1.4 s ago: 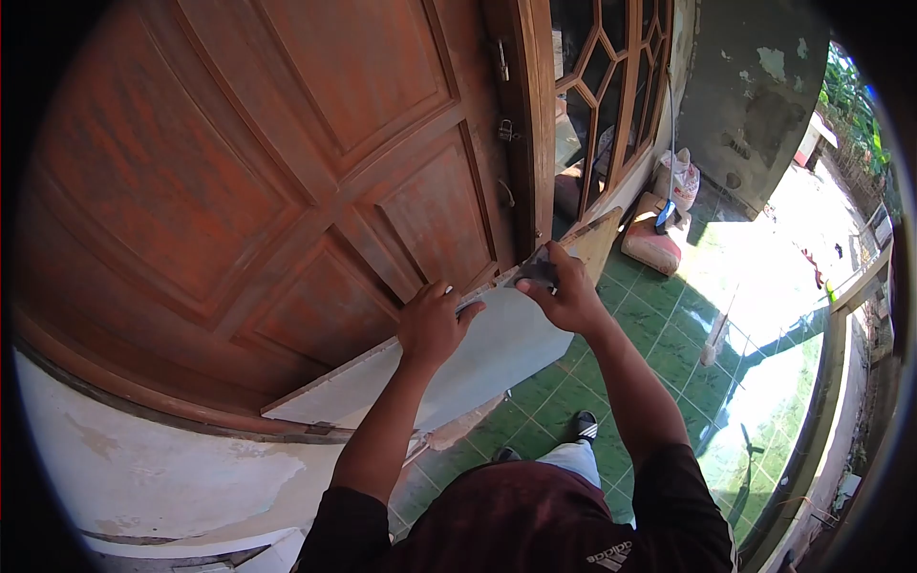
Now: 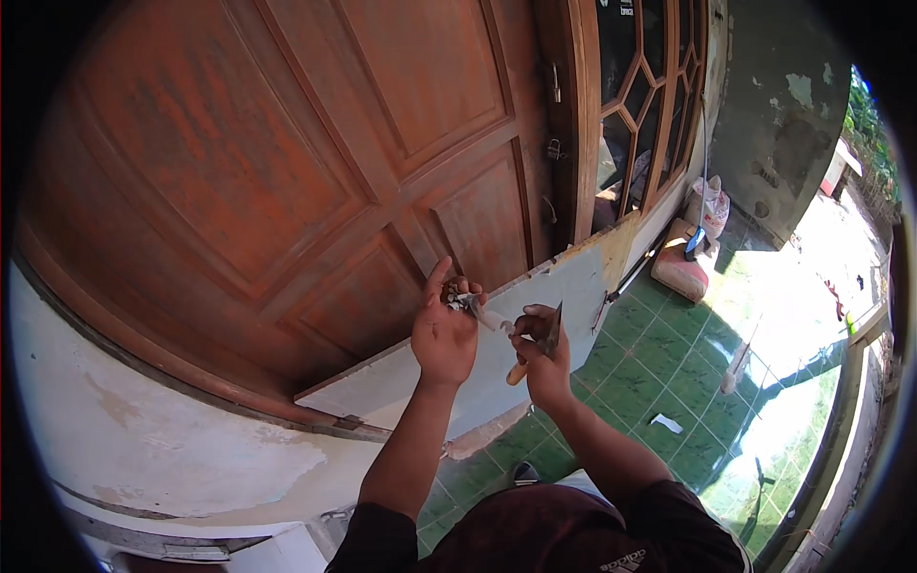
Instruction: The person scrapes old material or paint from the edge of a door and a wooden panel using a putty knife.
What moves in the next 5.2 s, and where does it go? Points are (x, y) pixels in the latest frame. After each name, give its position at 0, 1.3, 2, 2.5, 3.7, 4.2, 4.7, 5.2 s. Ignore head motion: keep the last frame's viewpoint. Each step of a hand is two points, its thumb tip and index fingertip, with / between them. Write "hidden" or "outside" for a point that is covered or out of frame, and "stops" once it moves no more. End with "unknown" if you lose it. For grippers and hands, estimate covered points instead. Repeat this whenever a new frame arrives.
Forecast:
putty knife with wooden handle: (542, 341) (617, 342) (632, 318) (644, 348) (647, 356) (636, 358) (626, 354) (563, 375)
grey-white wooden panel: (480, 358) (480, 358) (480, 358) (480, 358) (480, 358) (480, 358) (480, 358) (507, 381)
bunch of white peeled scraps: (479, 311) (573, 333) (538, 322) hidden hidden (628, 350) hidden hidden
left hand: (432, 298)/(449, 259) (589, 347)/(590, 332) (576, 320)/(570, 311) (635, 346)/(635, 332) (640, 353)/(655, 340) (630, 356)/(637, 342) (644, 377)/(635, 329) (585, 366)/(583, 352)
right hand: (513, 338)/(524, 315) (605, 332)/(592, 318) (627, 296)/(615, 281) (633, 314)/(624, 321) (663, 319)/(657, 330) (675, 316)/(664, 326) (641, 348)/(628, 349) (646, 339)/(651, 335)

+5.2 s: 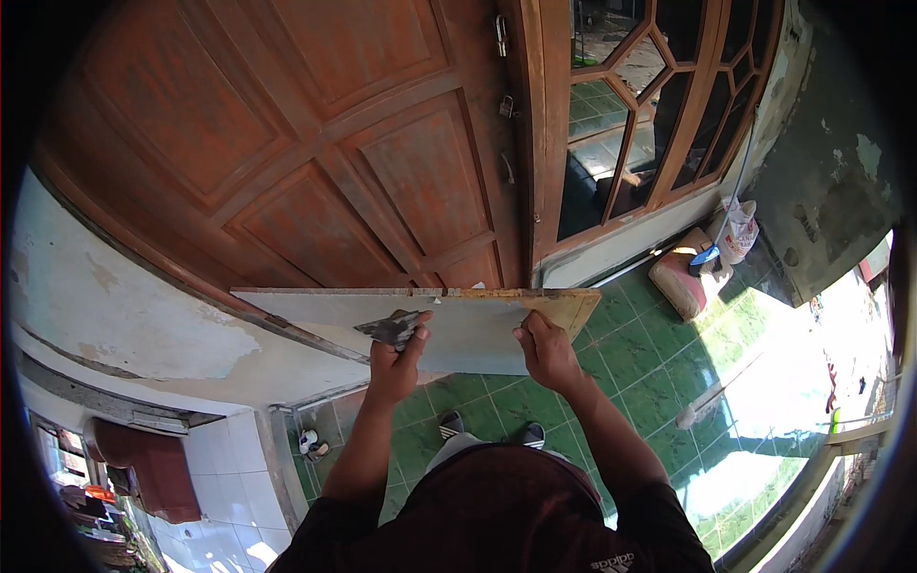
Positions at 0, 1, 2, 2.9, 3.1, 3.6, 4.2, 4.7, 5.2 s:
putty knife with wooden handle: (394, 331) (388, 256) (386, 248) (387, 220) (385, 217) stops
grey-white wooden panel: (437, 327) (432, 301) (427, 301) (423, 298) (428, 298) (445, 284) (434, 289) stops
left hand: (421, 331)/(428, 318) (390, 274)/(387, 245) (389, 262)/(381, 250) (386, 251)/(394, 242) stops
right hand: (517, 332)/(526, 331) (622, 415)/(621, 417) (630, 426)/(636, 420) (433, 247)/(447, 238) (438, 243)/(443, 238) (342, 308)/(345, 306) (499, 232)/(514, 223) stops

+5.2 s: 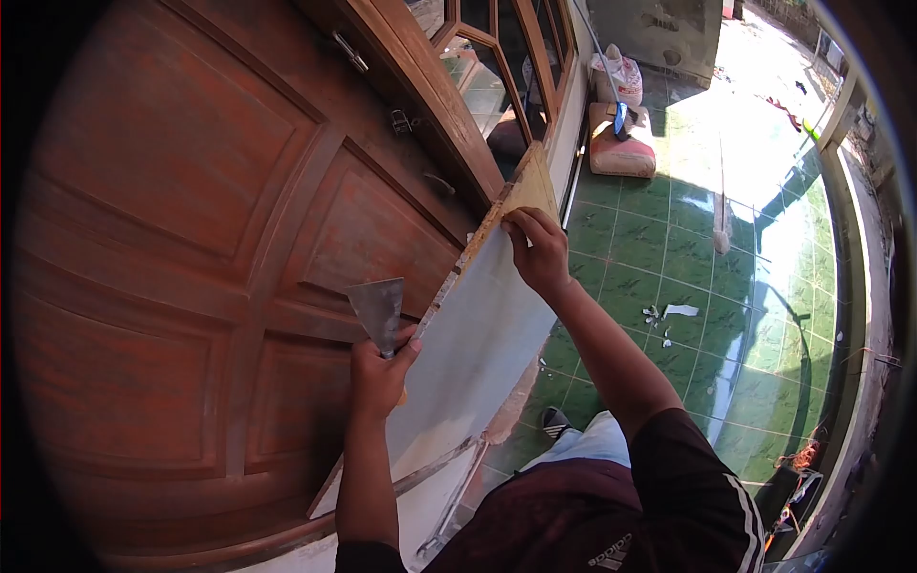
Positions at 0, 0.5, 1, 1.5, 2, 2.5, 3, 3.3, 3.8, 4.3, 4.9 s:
grey-white wooden panel: (461, 341) (465, 347) (468, 348) (483, 335) (483, 337) (474, 341) (473, 336) (477, 342) (476, 340) (483, 337) (473, 347)
thin peeled paint strips: hidden hidden (516, 234) (541, 276) (561, 288) hidden hidden hidden hidden (533, 258) (530, 271)
right hand: (507, 226)/(508, 218) (512, 223)/(510, 216) (528, 250)/(522, 244) (563, 315)/(559, 310) (554, 288)/(565, 297) (512, 228)/(512, 217) (513, 227)/(511, 223) (512, 228)/(513, 223) (514, 225)/(513, 219) (558, 286)/(550, 277) (527, 264)/(534, 267)

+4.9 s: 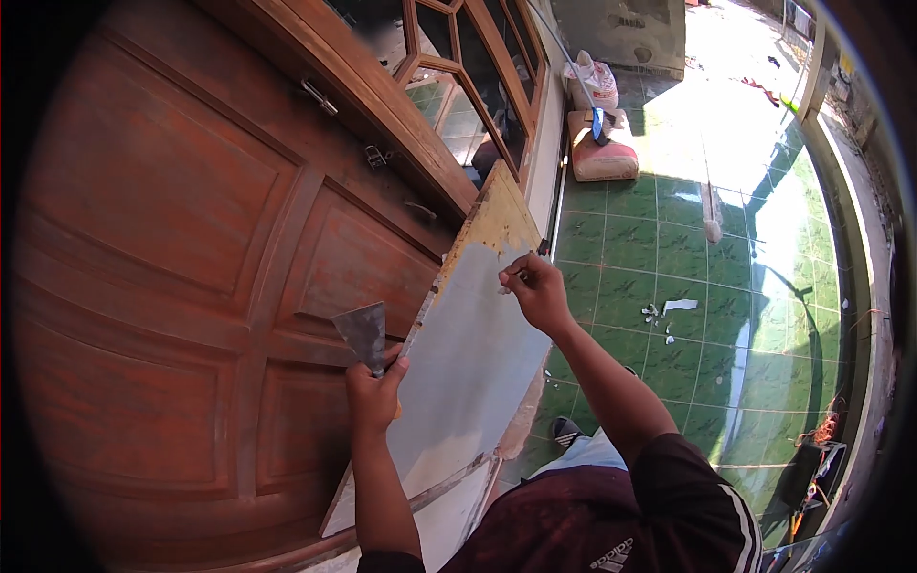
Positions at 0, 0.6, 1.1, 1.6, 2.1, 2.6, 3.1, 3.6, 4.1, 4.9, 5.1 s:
putty knife with wooden handle: (367, 341) (371, 343) (371, 345) (370, 345) (372, 345) (369, 342) (370, 346) (354, 352) (357, 347) (484, 328) (512, 261)
thin peeled paint strips: (507, 282) hidden hidden hidden hidden hidden (502, 259) (543, 366) (558, 363) hidden hidden
left hand: (405, 359)/(400, 347) (406, 359)/(401, 347) (405, 360)/(400, 347) (405, 361)/(401, 349) (405, 362)/(401, 348) (405, 360)/(399, 347) (405, 359)/(400, 346) (385, 353)/(385, 342) (385, 351)/(385, 344) (519, 352)/(484, 325) (489, 342)/(454, 318)
right hand: (504, 275)/(511, 277) (475, 252)/(476, 244) (476, 255)/(476, 249) (474, 253)/(475, 245) (474, 253)/(474, 249) (477, 252)/(474, 245) (520, 279)/(510, 272) (537, 354)/(539, 351) (509, 267)/(512, 275) (495, 333)/(496, 338) (521, 269)/(528, 274)

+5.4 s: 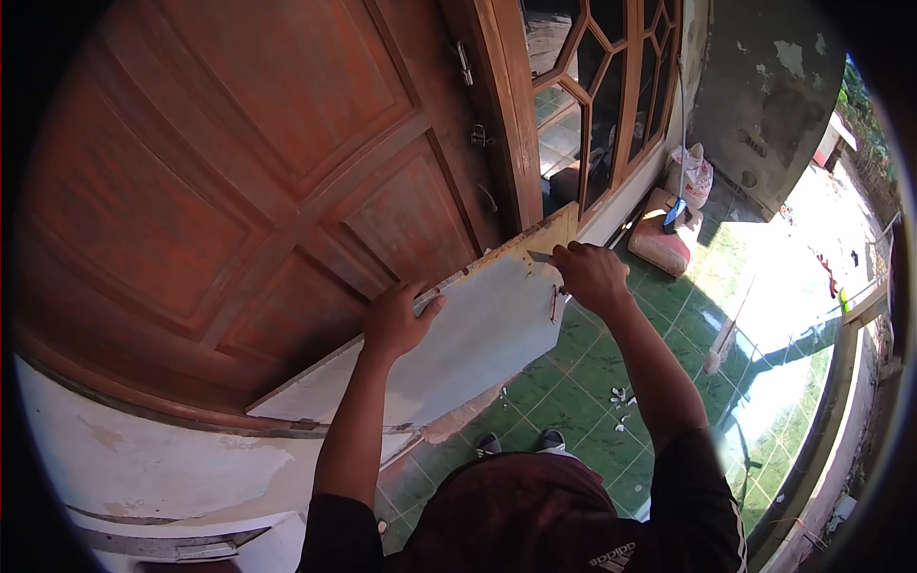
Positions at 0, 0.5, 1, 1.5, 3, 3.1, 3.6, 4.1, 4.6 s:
putty knife with wooden handle: (550, 259) (536, 255) (555, 240) (548, 246) (546, 267) (544, 266) (544, 265) (544, 269) (523, 298)
left hand: (438, 297)/(424, 282) (445, 296)/(425, 301) (441, 293)/(424, 296) (441, 295)/(424, 295) (442, 322)/(426, 312) (442, 321)/(425, 311) unknown
right hand: (555, 263)/(563, 262) (546, 252)/(549, 254) (554, 240)/(564, 240) (548, 247)/(560, 246) (551, 268)/(565, 268) (551, 267)/(564, 265) (551, 267)/(563, 265) (553, 269)/(562, 265) (527, 310)/(538, 285)

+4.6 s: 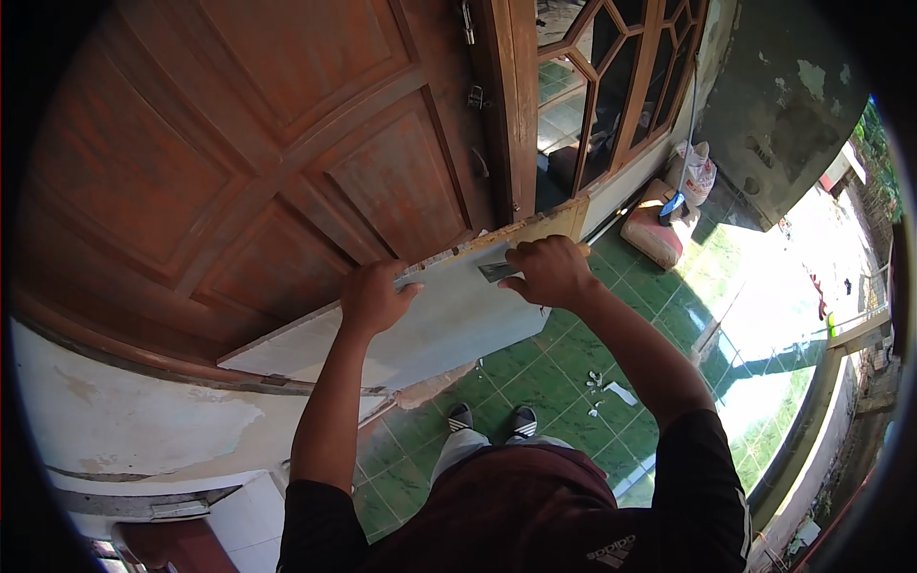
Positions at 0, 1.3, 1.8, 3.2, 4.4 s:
putty knife with wooden handle: (504, 269) (374, 273) (379, 269) (376, 268) (560, 288)
left hand: (419, 285)/(401, 277) (403, 278)/(389, 257) (403, 282)/(397, 264) (400, 278)/(391, 263) (475, 289)/(473, 241)
right hand: (508, 282)/(522, 257) (510, 259)/(520, 251) (511, 254)/(512, 253) (473, 263)/(485, 278) (570, 301)/(572, 298)

